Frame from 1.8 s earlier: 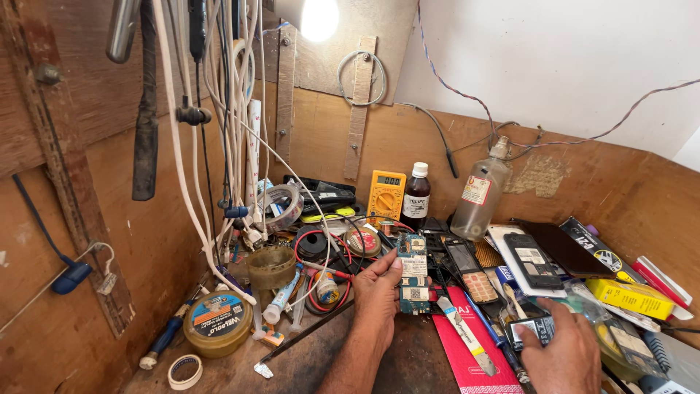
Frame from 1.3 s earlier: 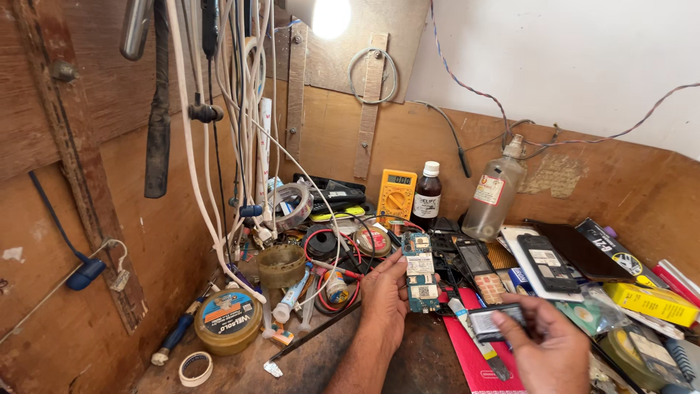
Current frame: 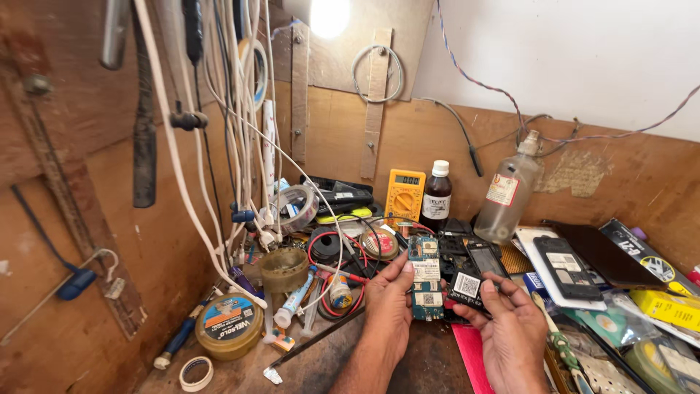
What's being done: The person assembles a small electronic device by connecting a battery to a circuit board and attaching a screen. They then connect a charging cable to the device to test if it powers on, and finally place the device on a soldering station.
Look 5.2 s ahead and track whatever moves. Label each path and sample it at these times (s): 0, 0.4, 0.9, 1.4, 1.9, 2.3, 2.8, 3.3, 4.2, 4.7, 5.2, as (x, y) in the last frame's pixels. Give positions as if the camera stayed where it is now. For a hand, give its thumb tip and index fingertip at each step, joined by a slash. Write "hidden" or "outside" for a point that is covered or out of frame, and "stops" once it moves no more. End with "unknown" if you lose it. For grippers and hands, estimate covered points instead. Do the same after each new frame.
phone circuit board with screen: (425, 277) (424, 278) (425, 279) (425, 279) (424, 278) (425, 279) (425, 280) (430, 282) (424, 261) (433, 278) (433, 284)
black phone battery: (469, 290) (470, 293) (469, 291) (468, 292) (467, 292) (467, 293) (467, 292) (478, 287) (496, 283) (488, 277) (474, 277)
left hand: (412, 262)/(419, 249) (411, 268)/(416, 250) (412, 267)/(417, 248) (411, 268)/(419, 249) (410, 268)/(416, 250) (411, 268)/(416, 250) (411, 270)/(416, 251) (434, 275)/(423, 263) (412, 265)/(397, 259) (431, 277)/(434, 269) (419, 272)/(440, 265)
right hand: (490, 283)/(486, 277) (490, 286)/(484, 279) (489, 285)/(484, 278) (489, 285)/(483, 278) (487, 286)/(481, 278) (487, 286)/(481, 278) (489, 285)/(483, 280) (497, 285)/(491, 276) (511, 284)/(502, 271) (501, 285)/(498, 272) (469, 288)/(484, 259)

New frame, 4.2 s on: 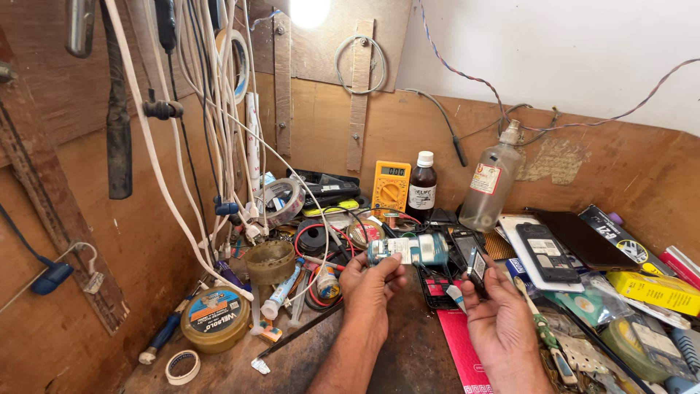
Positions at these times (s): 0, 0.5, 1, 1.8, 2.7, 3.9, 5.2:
phone circuit board with screen: (408, 251) (418, 267) (417, 273) (420, 279) (420, 292) (420, 294) (460, 262)
black phone battery: (478, 270) (470, 264) (456, 264) (433, 272) (431, 274) (431, 274) hidden
left hand: (396, 255)/(382, 250) (415, 266)/(418, 258) (404, 262)/(424, 255) (407, 265)/(427, 260) (407, 262)/(426, 266) (410, 266)/(433, 261) (424, 258)/(421, 237)
right hand: (492, 271)/(484, 259) (482, 271)/(480, 260) (451, 274)/(466, 247) (447, 265)/(447, 253) (434, 270)/(443, 256) (426, 291)/(436, 258) (488, 257)/(466, 252)

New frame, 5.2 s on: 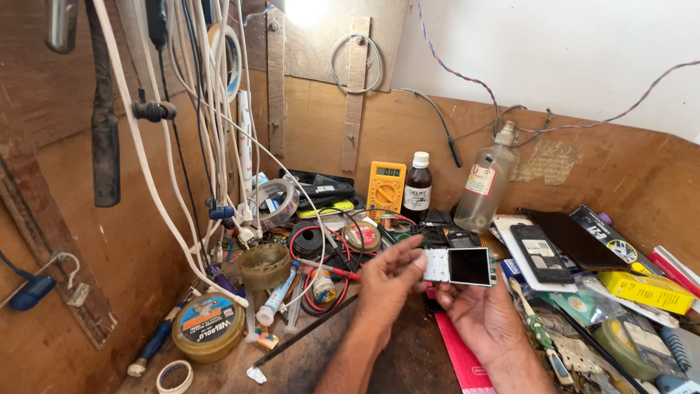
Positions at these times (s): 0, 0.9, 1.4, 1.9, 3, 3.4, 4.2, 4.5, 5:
left hand: (423, 261)/(419, 241) (441, 280)/(435, 241) (442, 281)/(434, 245) (440, 283)/(432, 247) stops

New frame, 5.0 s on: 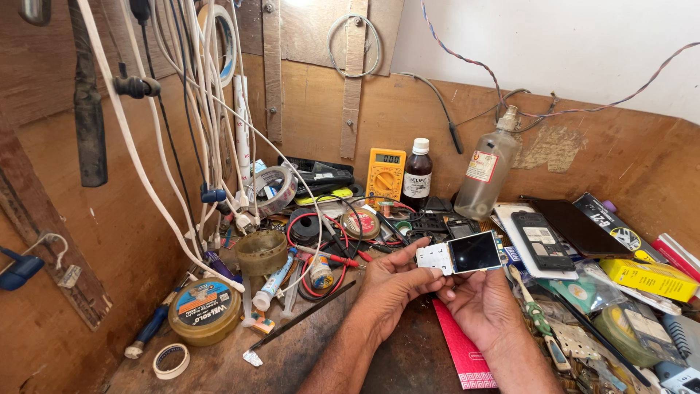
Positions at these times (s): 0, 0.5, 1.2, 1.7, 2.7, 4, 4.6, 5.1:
left hand: (434, 272)/(428, 241) (434, 272)/(430, 240) (434, 270)/(429, 237) (434, 270)/(428, 238) (419, 240)/(406, 221) (460, 283)/(444, 236) stops
right hand: (490, 246)/(460, 251) (487, 248)/(462, 254) (491, 247)/(464, 254) (492, 246)/(463, 255) (502, 247)/(463, 248) (485, 249)/(465, 254) (475, 255)/(462, 249) (489, 248)/(463, 248)

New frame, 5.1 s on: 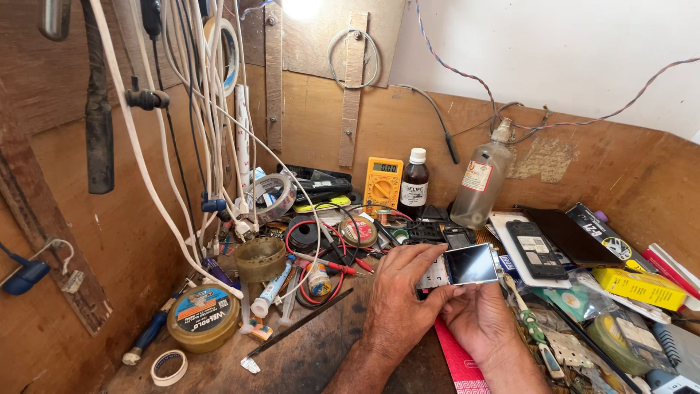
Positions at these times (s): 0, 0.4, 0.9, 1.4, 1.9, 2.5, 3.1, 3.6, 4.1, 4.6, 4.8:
phone circuit board with screen: (459, 267) (461, 267) (458, 265) (453, 263) (416, 233) (405, 250) (414, 252) (412, 252) (407, 268) (383, 263) (381, 266)
black phone battery: hidden hidden hidden hidden (447, 277) (478, 289) (454, 291) (451, 293) stops
left hand: (457, 290)/(442, 245) (456, 293)/(441, 244) (454, 290)/(438, 246) (452, 289)/(436, 243) (423, 252)/(405, 219) (394, 252)/(410, 242) (403, 253)/(418, 243) (401, 253)/(418, 246) (390, 262)/(392, 259) (370, 262)/(371, 260) (372, 265)/(370, 266)
right hand: (485, 256)/(460, 257) (485, 256)/(458, 254) (486, 256)/(454, 256) (484, 254)/(446, 254) (450, 271)/(444, 265) (477, 275)/(492, 269) (461, 288)/(464, 288) stops

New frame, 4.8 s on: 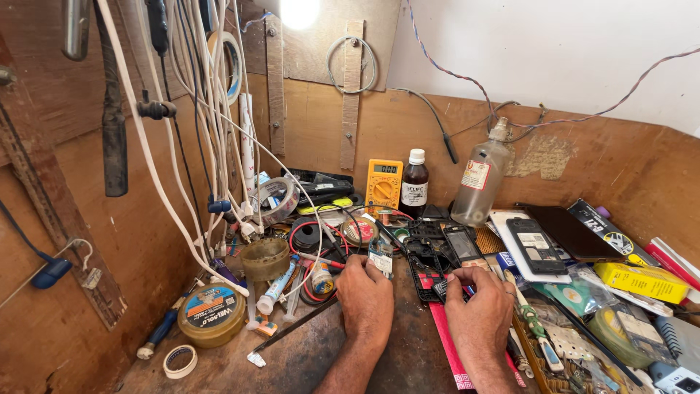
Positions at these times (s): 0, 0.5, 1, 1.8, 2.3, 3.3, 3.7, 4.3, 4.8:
phone circuit board with screen: (380, 263) (385, 273) (394, 280) (385, 284) stops
left hand: (369, 261)/(368, 262) (378, 272)/(372, 274) (393, 272)/(372, 267) (408, 298)/(375, 269) (392, 362)/(358, 296) outside outside outside outside
right hand: (453, 281)/(457, 283) (452, 282)/(456, 282) (452, 281)/(455, 280) (452, 280)/(455, 279) (439, 272)/(448, 276) outside outside outside outside

